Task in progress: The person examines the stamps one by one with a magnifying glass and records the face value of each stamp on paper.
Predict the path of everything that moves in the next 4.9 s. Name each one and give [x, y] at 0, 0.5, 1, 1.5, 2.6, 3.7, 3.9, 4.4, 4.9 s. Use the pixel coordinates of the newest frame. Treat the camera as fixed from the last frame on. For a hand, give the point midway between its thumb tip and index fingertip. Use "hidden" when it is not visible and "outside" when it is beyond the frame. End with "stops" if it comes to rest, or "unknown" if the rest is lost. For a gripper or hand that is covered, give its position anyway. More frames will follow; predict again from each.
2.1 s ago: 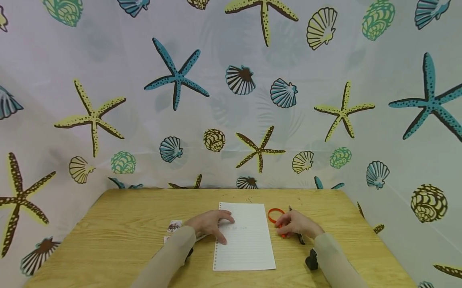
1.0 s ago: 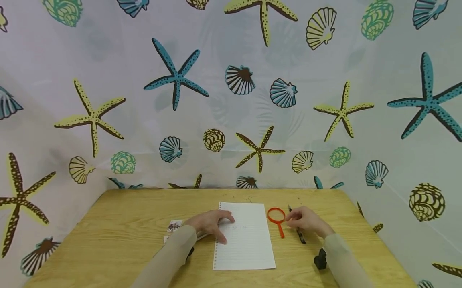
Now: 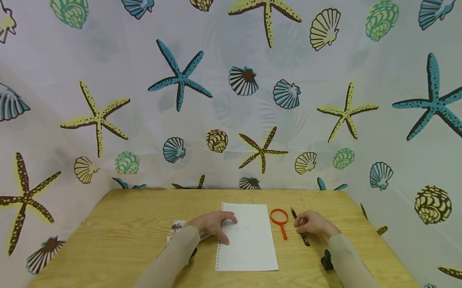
black pen: [300, 226] [302, 227] [298, 224] [293, 220] [281, 221] [279, 213] [277, 213] [273, 215] [272, 214]
right hand: [278, 220] [278, 217] [276, 213] [271, 209] [258, 211] [249, 204] [247, 204] [244, 213] [244, 215]

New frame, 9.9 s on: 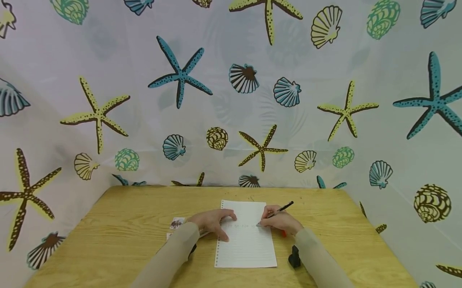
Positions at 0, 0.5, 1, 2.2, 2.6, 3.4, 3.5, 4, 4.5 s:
black pen: [275, 213] [275, 213] [277, 212] [274, 224] [279, 224] [288, 218] [290, 218] [298, 222] [300, 224]
right hand: [247, 214] [247, 215] [246, 210] [251, 203] [254, 203] [267, 200] [268, 200] [275, 203] [277, 207]

